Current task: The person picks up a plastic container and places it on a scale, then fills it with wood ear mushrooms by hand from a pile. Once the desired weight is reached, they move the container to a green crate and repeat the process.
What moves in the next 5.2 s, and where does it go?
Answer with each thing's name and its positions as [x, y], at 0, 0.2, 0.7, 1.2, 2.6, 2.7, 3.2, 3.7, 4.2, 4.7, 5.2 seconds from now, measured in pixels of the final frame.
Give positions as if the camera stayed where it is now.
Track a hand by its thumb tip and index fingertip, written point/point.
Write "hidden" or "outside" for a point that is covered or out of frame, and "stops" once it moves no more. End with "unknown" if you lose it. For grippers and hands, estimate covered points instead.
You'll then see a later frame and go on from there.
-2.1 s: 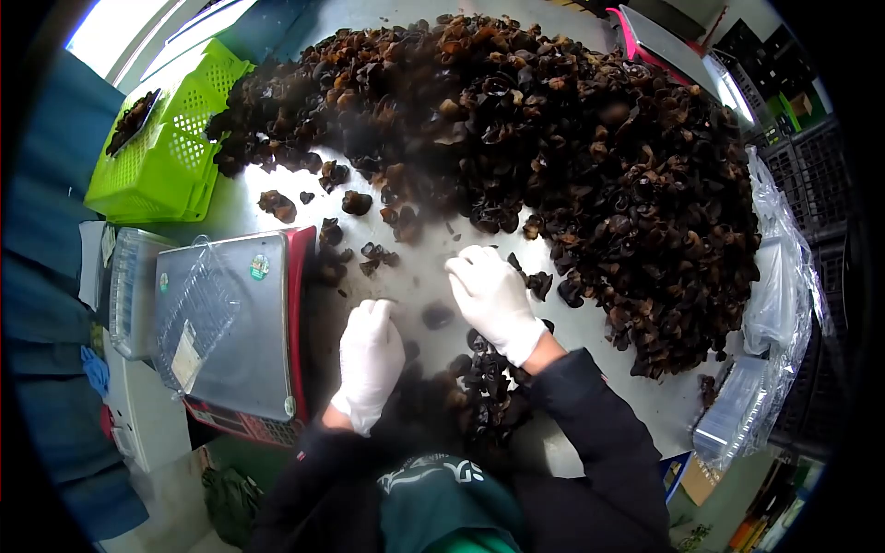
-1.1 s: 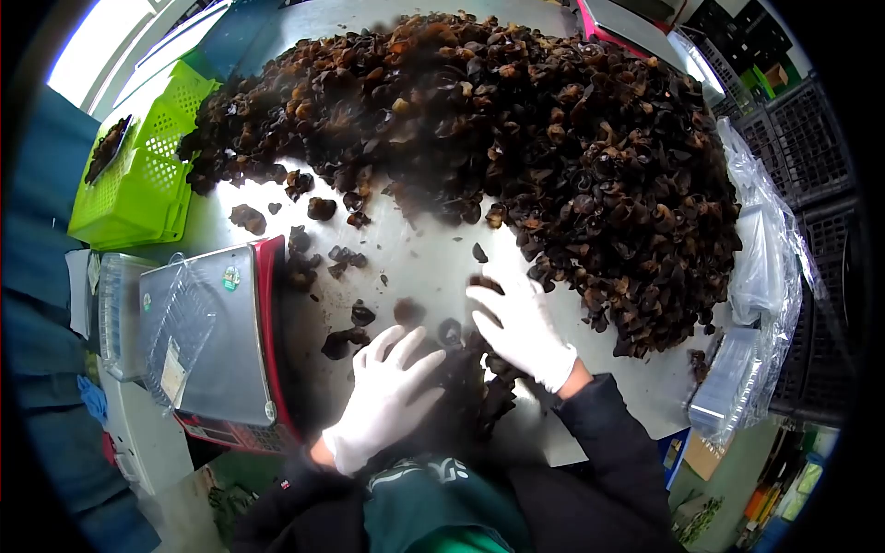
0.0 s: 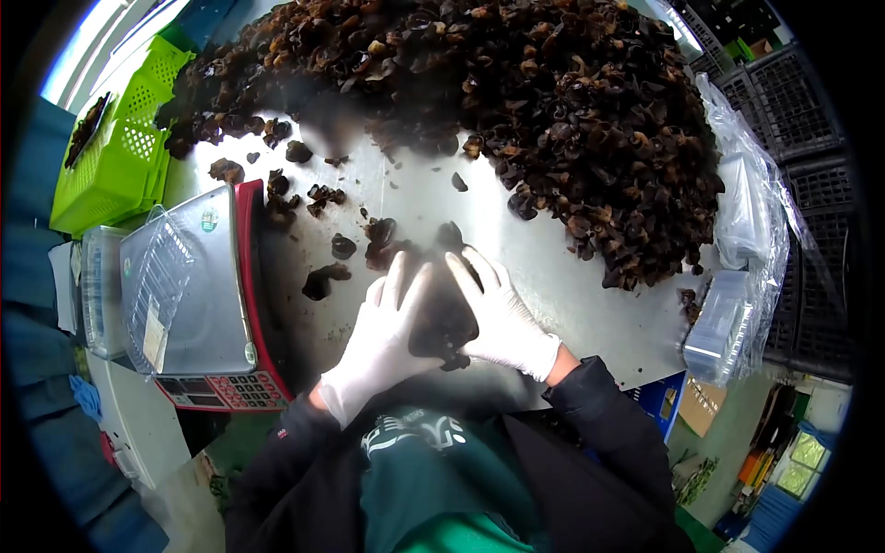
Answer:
handful of wood ear mushrooms: [440, 311] [440, 314] [399, 295] [137, 288] [169, 274] [169, 279] [165, 273] [178, 259] [174, 265] [158, 279] [158, 279]
left hand: [434, 358]/[424, 266] [430, 354]/[428, 273] [375, 329]/[376, 249] [152, 317]/[109, 262] [172, 323]/[133, 248] [166, 324]/[131, 257] [171, 338]/[126, 267] [174, 308]/[153, 265] [172, 335]/[124, 273] [148, 332]/[107, 300] [139, 366]/[100, 341]
right hand: [455, 339]/[453, 255] [450, 334]/[447, 261] [410, 314]/[393, 246] [150, 279]/[118, 251] [179, 263]/[140, 240] [190, 260]/[141, 238] [186, 266]/[146, 215] [193, 258]/[182, 240] [179, 226]/[172, 220] [412, 200]/[408, 190] [361, 222]/[353, 203]

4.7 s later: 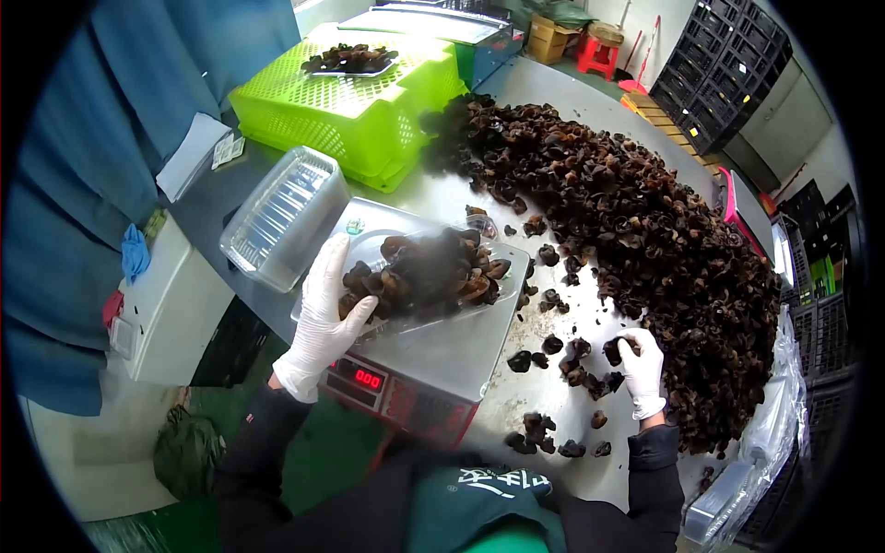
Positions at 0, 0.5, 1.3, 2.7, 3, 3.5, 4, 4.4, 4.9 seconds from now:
clear plastic tray: [422, 281] [422, 281] [428, 279] [343, 86] stops
clear plastic tray: hidden hidden hidden hidden [277, 202] [280, 205] [400, 269] [389, 269] [389, 269]
handful of wood ear mushrooms: [426, 274] [426, 274] [422, 277] [342, 81] stops
handful of wood ear mushrooms: hidden hidden hidden hidden hidden hidden hidden [564, 441] [595, 407]
left hand: [374, 306]/[353, 246] [338, 326]/[301, 267] [295, 334]/[291, 313] [293, 98]/[287, 92] [300, 187]/[291, 183] [285, 214]/[285, 221] [374, 312]/[379, 298] [537, 434]/[558, 404] [588, 430]/[606, 412]
right hand: [621, 342]/[620, 334] [599, 341]/[598, 327] [522, 277]/[519, 264] [382, 109]/[374, 107] [475, 194]/[464, 192] [633, 403]/[626, 390] [578, 478]/[611, 460] [571, 454]/[597, 429] [601, 410]/[600, 389]

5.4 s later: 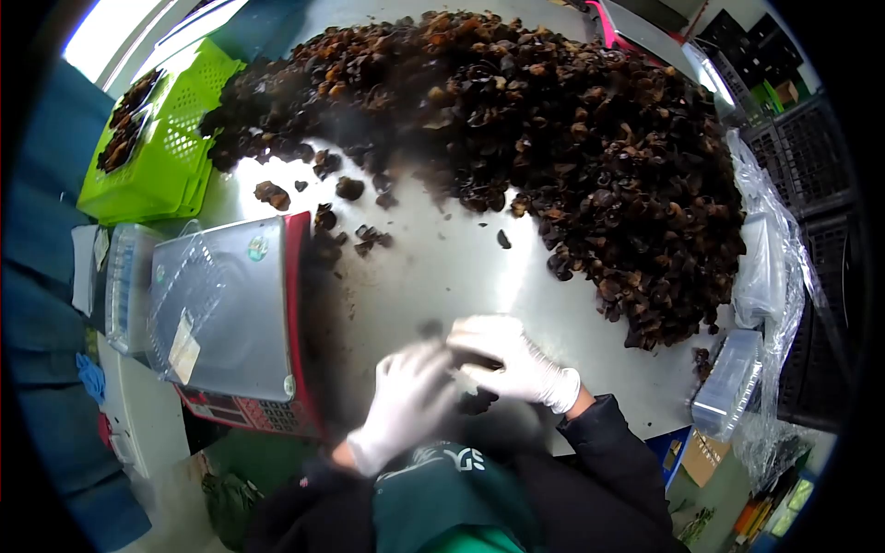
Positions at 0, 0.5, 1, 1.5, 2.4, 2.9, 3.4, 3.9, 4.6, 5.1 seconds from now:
handful of wood ear mushrooms: [467, 366] [473, 374] [473, 374] [473, 374] [473, 374] [473, 374] [481, 372] [464, 380] [447, 359] [436, 361]
left hand: [446, 381]/[446, 353] [538, 274]/[562, 243] [542, 294]/[569, 284] [522, 310]/[554, 298] [508, 311]/[531, 299] [523, 239]/[531, 234] [526, 283]/[536, 269] [478, 343]/[497, 318] [531, 396]/[541, 358] [509, 400]/[517, 387]
right hand: [467, 362]/[457, 333] [570, 299]/[579, 273] [584, 334]/[582, 309] [576, 322]/[567, 293] [566, 273]/[586, 248] [589, 265]/[592, 246] [550, 349]/[547, 326] [522, 383]/[523, 364] [535, 266]/[547, 243] [578, 284]/[583, 278]

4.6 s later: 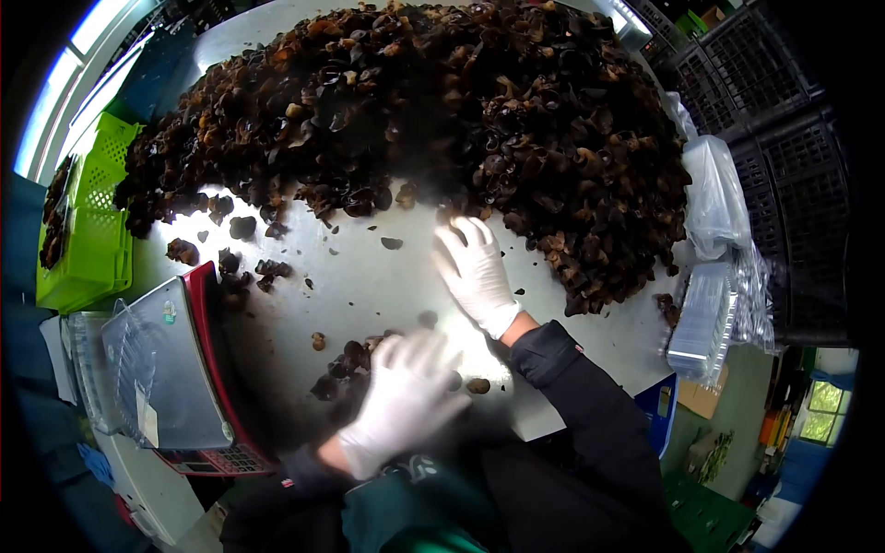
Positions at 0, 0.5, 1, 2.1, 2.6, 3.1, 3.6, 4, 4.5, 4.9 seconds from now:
handful of wood ear mushrooms: [371, 373] [365, 375] [365, 375] [396, 373] [399, 415] [398, 417] [363, 403] [105, 362] [141, 374] [139, 379]
left hand: [459, 396]/[457, 356] [443, 402]/[447, 387] [455, 418]/[451, 391] [399, 429]/[352, 359] [397, 420]/[386, 383] [382, 415]/[379, 381] [344, 413]/[326, 373] [121, 375]/[86, 348] [155, 412]/[114, 374] [135, 416]/[109, 391]
right hand: [437, 257]/[445, 229] [492, 264]/[495, 256] [589, 415]/[594, 410] [411, 420]/[403, 329] [377, 433]/[392, 381] [378, 419]/[385, 387] [328, 407]/[339, 373] [92, 383]/[94, 352] [140, 362]/[119, 322] [372, 361]/[367, 354]

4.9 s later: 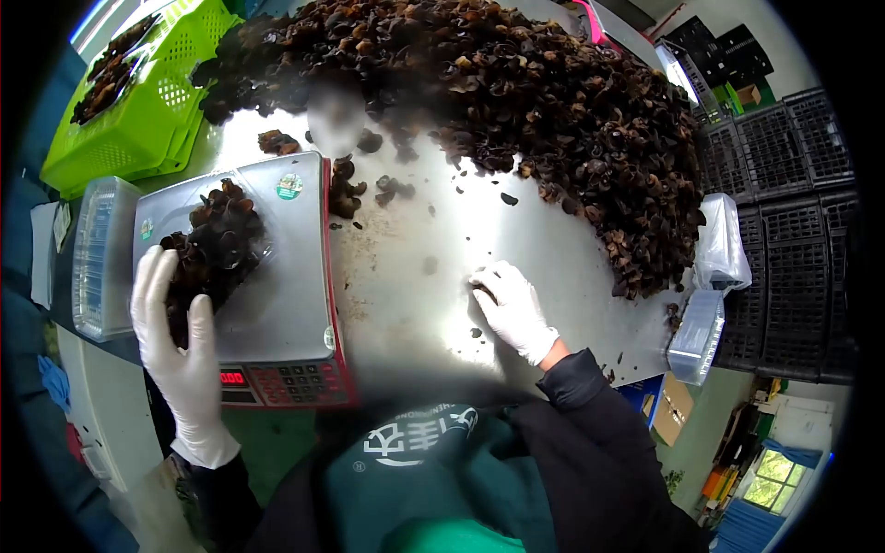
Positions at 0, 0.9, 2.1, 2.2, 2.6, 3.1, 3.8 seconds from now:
small clump of wood ear mushrooms: hidden hidden [478, 226] [508, 260] [518, 277] [518, 277] [528, 273]
left hand: [200, 299]/[173, 253] [459, 269]/[421, 219] [487, 223]/[482, 189] [512, 263]/[509, 227] [402, 224]/[360, 201] [415, 184]/[358, 160] [501, 280]/[503, 262]
right hand: [481, 293]/[477, 285] [498, 290]/[512, 247] [493, 215]/[479, 187] [524, 250]/[509, 223] [558, 284]/[555, 264] [558, 282]/[555, 269] [542, 284]/[551, 267]

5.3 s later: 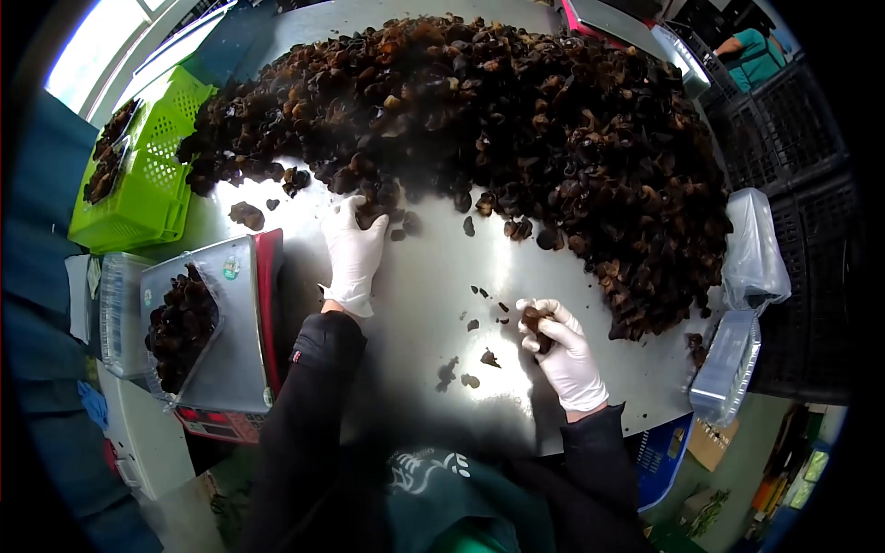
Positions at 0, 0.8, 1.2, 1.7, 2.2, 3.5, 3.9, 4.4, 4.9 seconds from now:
small clump of wood ear mushrooms: [536, 326] [437, 221] [348, 257] [182, 312] hidden hidden hidden hidden hidden
small clump of wood ear mushrooms: [369, 213] [345, 226] [282, 286] [147, 360] hidden hidden hidden hidden hidden
wood ear mushroom scraps: [470, 362] [470, 362] [470, 362] [470, 362] [470, 362] [585, 419] [600, 437] [645, 456] hidden
left hand: [377, 221]/[365, 209] [356, 223]/[355, 218] [282, 288]/[280, 283] [156, 366]/[135, 348] [145, 365]/[127, 346] [569, 400]/[568, 349] [482, 320]/[478, 291] [437, 322]/[431, 297] [461, 395]/[446, 358]
right hand: [537, 326]/[532, 314] [413, 221]/[419, 215] [312, 254]/[303, 241] [163, 322]/[162, 296] [352, 219]/[357, 207] [623, 416]/[621, 403] [472, 419]/[489, 386] [600, 425]/[627, 423] [516, 380]/[538, 351]

